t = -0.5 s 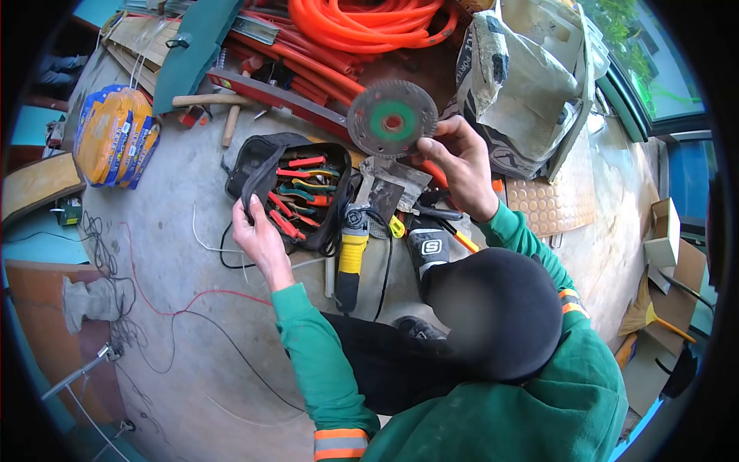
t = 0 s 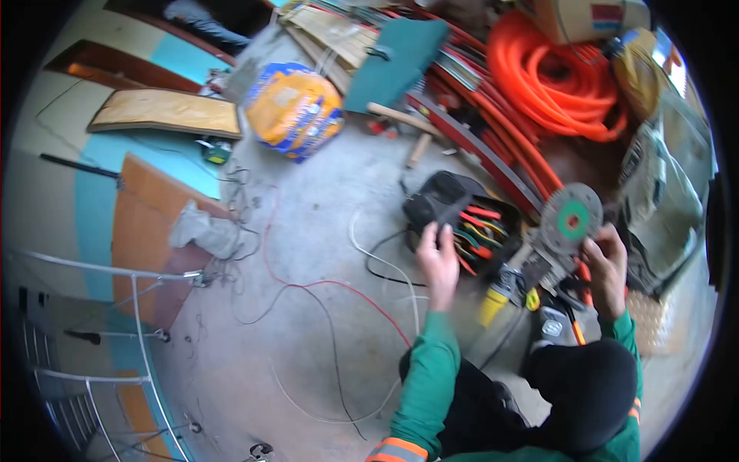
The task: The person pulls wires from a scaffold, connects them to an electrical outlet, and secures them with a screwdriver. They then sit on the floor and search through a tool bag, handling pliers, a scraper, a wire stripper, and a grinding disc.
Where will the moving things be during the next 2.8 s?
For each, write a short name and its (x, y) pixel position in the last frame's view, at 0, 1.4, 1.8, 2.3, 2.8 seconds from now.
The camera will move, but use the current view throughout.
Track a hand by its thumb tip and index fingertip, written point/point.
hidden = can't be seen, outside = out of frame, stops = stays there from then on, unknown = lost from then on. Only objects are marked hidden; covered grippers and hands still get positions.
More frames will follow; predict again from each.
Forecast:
grey grinding disc with green centre: (572, 219) (537, 260) (529, 264) (567, 247) (489, 223)
worn grey packet with yellow tag: (543, 266) (543, 266) (536, 263) (579, 262) (515, 246)
black zip tool bag: (464, 225) (475, 237) (473, 238) stops
right hand: (589, 241)/(593, 241) (545, 256)/(550, 243) (539, 267)/(545, 243) (582, 257)/(582, 242) (504, 233)/(504, 222)

